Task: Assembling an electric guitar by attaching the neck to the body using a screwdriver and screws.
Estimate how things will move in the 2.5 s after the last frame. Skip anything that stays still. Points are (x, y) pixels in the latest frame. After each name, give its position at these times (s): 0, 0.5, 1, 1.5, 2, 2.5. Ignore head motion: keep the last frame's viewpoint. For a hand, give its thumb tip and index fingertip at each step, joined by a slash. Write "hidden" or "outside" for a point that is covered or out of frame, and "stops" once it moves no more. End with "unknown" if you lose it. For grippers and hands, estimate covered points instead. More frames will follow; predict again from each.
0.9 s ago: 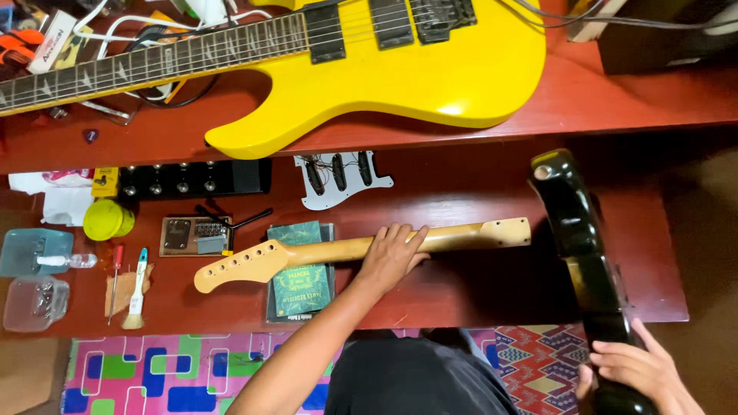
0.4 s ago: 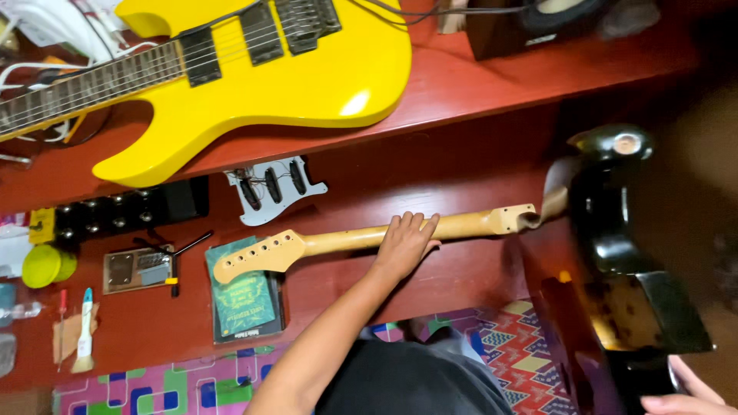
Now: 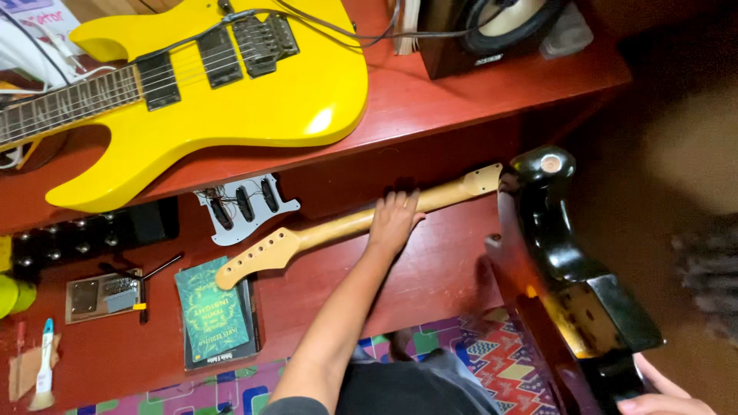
wooden guitar neck: (362, 220) (379, 203) (380, 197) stops
sunburst guitar body: (565, 300) (532, 284) (404, 307) (384, 316) (394, 312) (401, 294)
left hand: (424, 219)/(416, 192) (431, 198)/(427, 163) (319, 361)/(312, 323) (311, 372)/(309, 354) (309, 370)/(320, 359) (313, 357)/(330, 350)
right hand: outside/(620, 414) (639, 377)/(634, 388) (417, 279)/(415, 263) (298, 257)/(310, 245) (311, 271)/(316, 250) (340, 264)/(340, 236)

